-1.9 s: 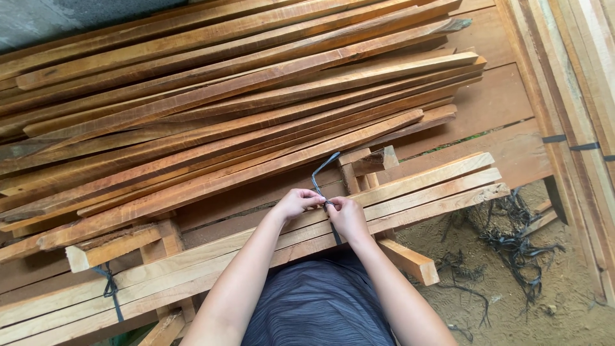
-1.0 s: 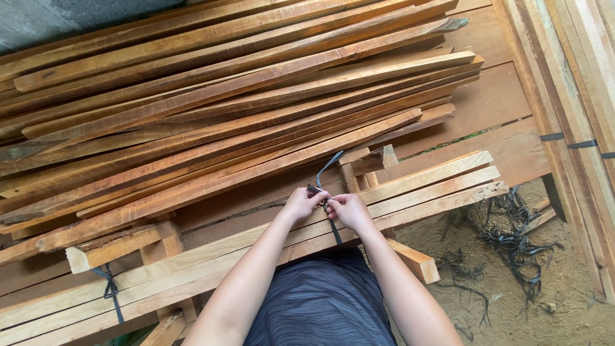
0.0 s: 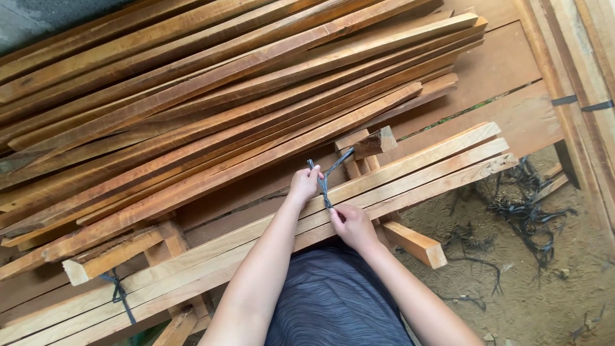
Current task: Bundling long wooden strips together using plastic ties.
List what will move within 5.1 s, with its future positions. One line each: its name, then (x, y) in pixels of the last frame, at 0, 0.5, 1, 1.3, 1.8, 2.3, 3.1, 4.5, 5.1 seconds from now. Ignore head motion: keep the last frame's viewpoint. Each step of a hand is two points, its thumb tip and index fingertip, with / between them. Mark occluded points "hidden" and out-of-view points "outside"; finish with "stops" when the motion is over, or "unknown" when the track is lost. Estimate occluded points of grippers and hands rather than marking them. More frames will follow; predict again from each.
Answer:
left hand: (320, 168)/(324, 181) (327, 174)/(327, 182) (316, 166)/(321, 171) (319, 167)/(323, 173) (318, 167)/(324, 173) (315, 162)/(318, 168) (324, 192)/(324, 192) (270, 259)/(249, 217) (272, 259)/(249, 217)
right hand: (333, 212)/(333, 217) (332, 200)/(327, 201) (331, 199)/(328, 204) (334, 204)/(330, 213) (336, 204)/(333, 217) (326, 187)/(328, 179) (317, 172)/(318, 180) (303, 248)/(285, 203) (289, 234)/(286, 201)

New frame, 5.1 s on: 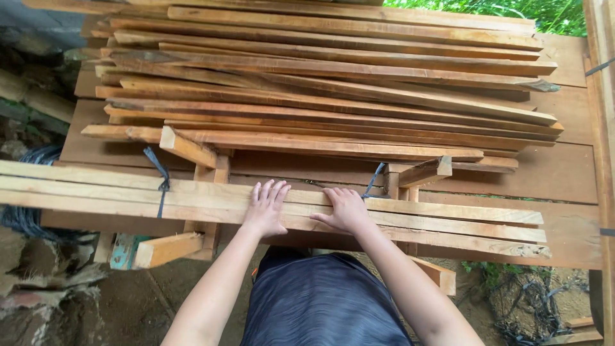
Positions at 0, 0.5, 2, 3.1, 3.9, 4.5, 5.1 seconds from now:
tied bundle of wooden strips: (261, 206) (261, 203) (259, 231) (279, 230) (252, 222) (234, 216) (233, 216)
dark plastic tie: (366, 194) (371, 186) (369, 250) (385, 252) (357, 241) (335, 233) (329, 234)
left hand: (284, 233)/(287, 187) (278, 206)/(263, 194) (281, 229)/(270, 219) (414, 238)/(393, 236) (234, 229)/(249, 246) (180, 187)/(211, 205) (184, 191)/(210, 208)
right hand: (313, 215)/(324, 190) (302, 208)/(324, 196) (320, 237)/(324, 229) (409, 232)/(380, 238) (259, 228)/(269, 205) (203, 217)/(227, 211) (205, 209)/(223, 200)

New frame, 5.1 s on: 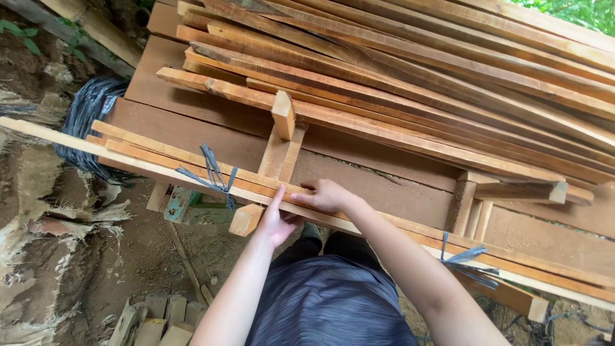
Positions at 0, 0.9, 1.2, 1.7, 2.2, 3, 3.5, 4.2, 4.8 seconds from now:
tied bundle of wooden strips: (322, 210) (336, 221) (332, 204) (334, 216) (342, 224) (353, 232) (351, 227) (307, 206) (304, 207)
dark plastic tie: (447, 258) (484, 263) (443, 237) (440, 249) (436, 255) (434, 264) (445, 257) (421, 226) (420, 226)
left hand: (282, 177)/(291, 195) (372, 238)/(363, 238) (358, 237)/(354, 229) (351, 248)/(343, 244) (462, 236)/(451, 221) (474, 266)/(437, 242) (402, 247)/(404, 248) (263, 193)/(279, 203) (264, 200)/(272, 205)
right hand: (295, 198)/(304, 189) (375, 235)/(379, 219) (373, 238)/(386, 196) (371, 251)/(388, 211) (467, 277)/(440, 276) (495, 263)/(453, 255) (434, 284)/(429, 287) (304, 201)/(321, 199) (306, 196)/(311, 196)

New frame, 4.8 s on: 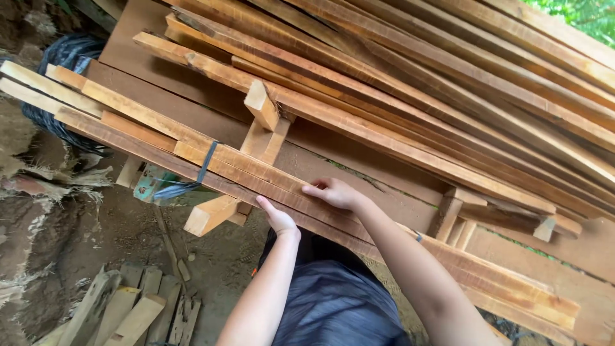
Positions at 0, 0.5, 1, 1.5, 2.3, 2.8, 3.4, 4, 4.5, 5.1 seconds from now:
tied bundle of wooden strips: (300, 201) (305, 198) (311, 198) (314, 221) (342, 249) (339, 245) (321, 227) (307, 212) (310, 213) (316, 217)
dark plastic tie: (419, 236) (409, 263) (433, 250) (426, 266) (433, 292) (433, 283) (433, 272) (425, 258) (428, 253) (428, 277)
left hand: (259, 187)/(268, 194) (264, 186)/(274, 190) (289, 194)/(297, 194) (314, 250)/(300, 250) (479, 297)/(446, 274) (462, 318)/(447, 275) (310, 235)/(315, 242) (282, 189)/(292, 197) (288, 199)/(294, 200) (292, 200)/(299, 201)
right hand: (304, 190)/(309, 190) (349, 218)/(361, 207) (354, 237)/(373, 205) (353, 255)/(375, 229) (531, 322)/(470, 292) (511, 310)/(453, 286) (354, 244)/(365, 226) (310, 202)/(316, 197) (308, 205)/(313, 203) (360, 217)/(371, 231)

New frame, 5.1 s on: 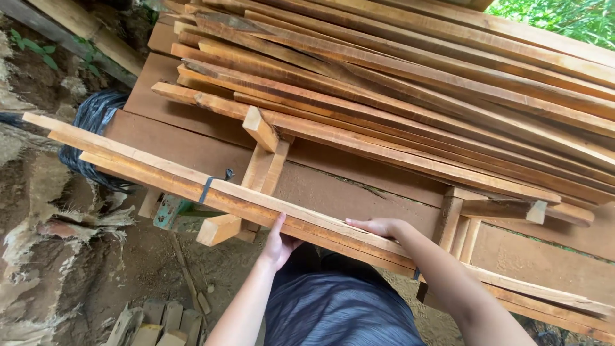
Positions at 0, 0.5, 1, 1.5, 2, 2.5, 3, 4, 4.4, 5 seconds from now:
tied bundle of wooden strips: (306, 226) (303, 213) (304, 217) (314, 226) (309, 229) (310, 229) (307, 224) (308, 218) (304, 216) (300, 214)
dark plastic tie: (417, 273) (427, 215) (423, 227) (427, 237) (406, 246) (406, 243) (413, 239) (435, 228) (425, 227) (398, 218)
left hand: (279, 210)/(288, 213) (284, 198)/(296, 208) (279, 204)/(289, 210) (342, 255)/(334, 265) (439, 259)/(409, 249) (440, 263)/(401, 244) (320, 250)/(300, 220) (258, 190)/(275, 209) (262, 212)/(273, 216) (160, 177)/(185, 180)
right hand: (347, 222)/(361, 236) (355, 217)/(375, 218) (357, 214)/(370, 226) (405, 239)/(399, 246) (485, 285)/(435, 274) (473, 288)/(442, 276) (383, 252)/(383, 249) (312, 209)/(323, 214) (304, 197)/(311, 189) (185, 167)/(210, 166)

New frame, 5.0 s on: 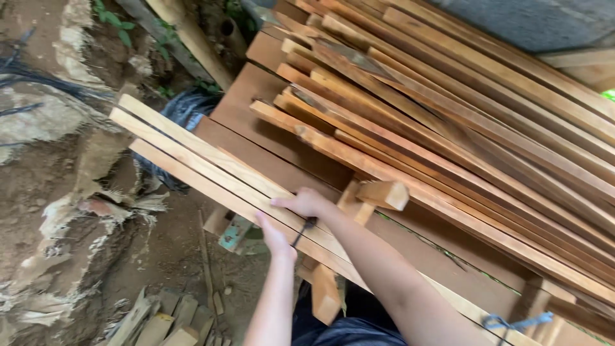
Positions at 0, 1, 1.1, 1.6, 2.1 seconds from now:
tied bundle of wooden strips: (380, 277) (379, 270) (379, 270) (372, 277) outside
dark plastic tie: (507, 326) (511, 321) (511, 321) (503, 344) outside
left hand: (255, 211)/(268, 212) (255, 238)/(261, 238) (266, 270)/(275, 269) (339, 269)/(337, 265) outside/(382, 319)
right hand: (275, 202)/(291, 200) (362, 251)/(368, 231) (409, 283)/(415, 264) (427, 314)/(428, 298) outside

